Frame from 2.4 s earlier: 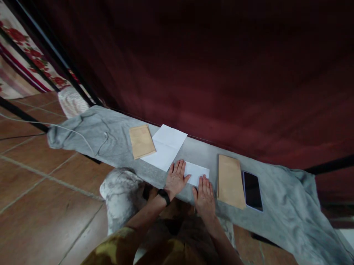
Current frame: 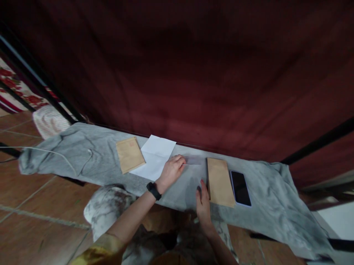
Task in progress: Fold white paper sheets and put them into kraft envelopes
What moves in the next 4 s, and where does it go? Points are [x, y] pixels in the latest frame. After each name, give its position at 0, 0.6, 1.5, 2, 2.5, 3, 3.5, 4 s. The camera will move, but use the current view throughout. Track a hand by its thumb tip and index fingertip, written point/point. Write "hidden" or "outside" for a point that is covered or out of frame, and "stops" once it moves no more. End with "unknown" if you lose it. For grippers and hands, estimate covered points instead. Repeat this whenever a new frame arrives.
folded white paper: [188, 164] [182, 180] [183, 182] [183, 181] [180, 178] [183, 182] [181, 185] [188, 180]
left hand: [183, 168]/[186, 168] [182, 189]/[186, 181] [182, 190]/[177, 176] [183, 187]/[180, 176] [194, 184]/[195, 175] [175, 178]/[176, 170] [175, 174]/[176, 175] [178, 183]/[177, 177]
right hand: [199, 193]/[201, 182] [187, 187]/[188, 177] [187, 191]/[194, 178] [186, 199]/[191, 186] [186, 198]/[191, 186] [186, 198]/[191, 184] [180, 200]/[185, 184] [194, 181]/[186, 181]

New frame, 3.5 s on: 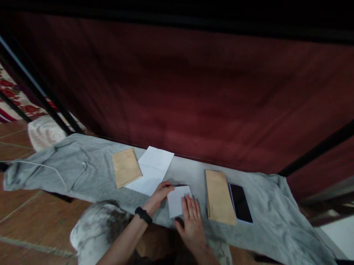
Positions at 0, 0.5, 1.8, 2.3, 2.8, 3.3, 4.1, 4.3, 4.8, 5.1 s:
folded white paper: [179, 200] [187, 195] [182, 197] [182, 197] [181, 197] [182, 198] [182, 199] [183, 201] [183, 199] [183, 196]
left hand: [173, 188]/[174, 190] [176, 198]/[176, 192] [179, 202]/[174, 189] [178, 203]/[175, 189] [174, 210]/[177, 199] [166, 211]/[178, 205] [173, 189]/[173, 183] [170, 197]/[173, 185] [174, 198]/[178, 189] [178, 204]/[179, 190]
right hand: [178, 218]/[184, 199] [193, 196]/[184, 195] [185, 203]/[189, 191] [184, 204]/[191, 190] [185, 204]/[193, 191] [187, 211]/[189, 198] [197, 193]/[195, 194] [198, 194]/[196, 195] [190, 199]/[191, 189] [181, 205]/[187, 192]

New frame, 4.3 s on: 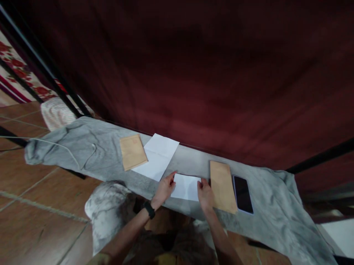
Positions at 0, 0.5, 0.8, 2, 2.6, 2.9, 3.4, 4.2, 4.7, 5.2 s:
left hand: [174, 182]/[177, 172] [177, 184]/[182, 175] [181, 189]/[183, 177] [184, 192]/[181, 178] [188, 188]/[187, 176] [182, 188]/[180, 175] [180, 188]/[181, 175] [184, 205]/[187, 189] [183, 214]/[186, 192] [183, 210]/[186, 191]
right hand: [200, 182]/[198, 182] [192, 185]/[194, 177] [184, 190]/[189, 179] [186, 196]/[191, 183] [188, 195]/[191, 184] [187, 195]/[192, 183] [182, 189]/[185, 178] [188, 192]/[195, 181] [190, 194]/[198, 182] [185, 201]/[190, 187]

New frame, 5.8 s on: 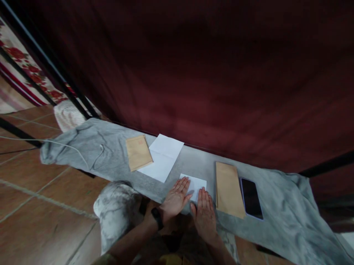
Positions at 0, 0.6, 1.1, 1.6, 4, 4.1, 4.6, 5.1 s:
kraft envelope: [139, 152] [139, 152] [138, 152] [152, 167] [187, 202] [186, 201] [180, 200] [166, 187]
left hand: [190, 197]/[190, 182] [152, 168]/[152, 162] [138, 163]/[129, 162] [156, 178]/[151, 180] [179, 219]/[189, 196] [175, 215]/[185, 193] [178, 210]/[188, 193] [165, 196]/[169, 174]
right hand: [191, 205]/[200, 192] [187, 197]/[190, 184] [187, 198]/[189, 185] [184, 196]/[187, 184] [199, 205]/[198, 200] [201, 204]/[198, 201] unknown

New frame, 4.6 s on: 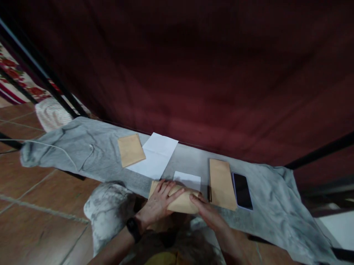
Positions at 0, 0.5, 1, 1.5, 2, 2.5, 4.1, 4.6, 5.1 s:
kraft envelope: [175, 197] [161, 185] [157, 185] [158, 185] [166, 187] [172, 189] [181, 176] [186, 173] [183, 172]
left hand: [172, 207]/[183, 189] [159, 194]/[163, 172] [156, 196]/[159, 173] [158, 198]/[160, 173] [166, 201]/[168, 174] [170, 200]/[174, 175] [184, 190]/[180, 190] [182, 184]/[182, 178] [177, 180]/[176, 169]

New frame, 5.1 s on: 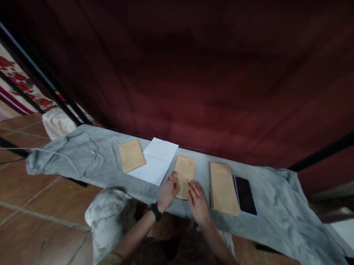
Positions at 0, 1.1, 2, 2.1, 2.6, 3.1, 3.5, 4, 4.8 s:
left hand: [178, 185]/[177, 174] [191, 206]/[192, 191] [190, 206]/[192, 190] [190, 207]/[192, 190] [186, 213]/[189, 198] [193, 178]/[195, 170] [194, 180]/[196, 171] unknown
right hand: [190, 196]/[187, 186] [182, 166]/[182, 158] [185, 169]/[186, 160] [185, 172]/[185, 163] [184, 190]/[185, 178] [187, 199]/[183, 190] [191, 198]/[184, 193] [194, 198]/[189, 198] [192, 199]/[187, 199]

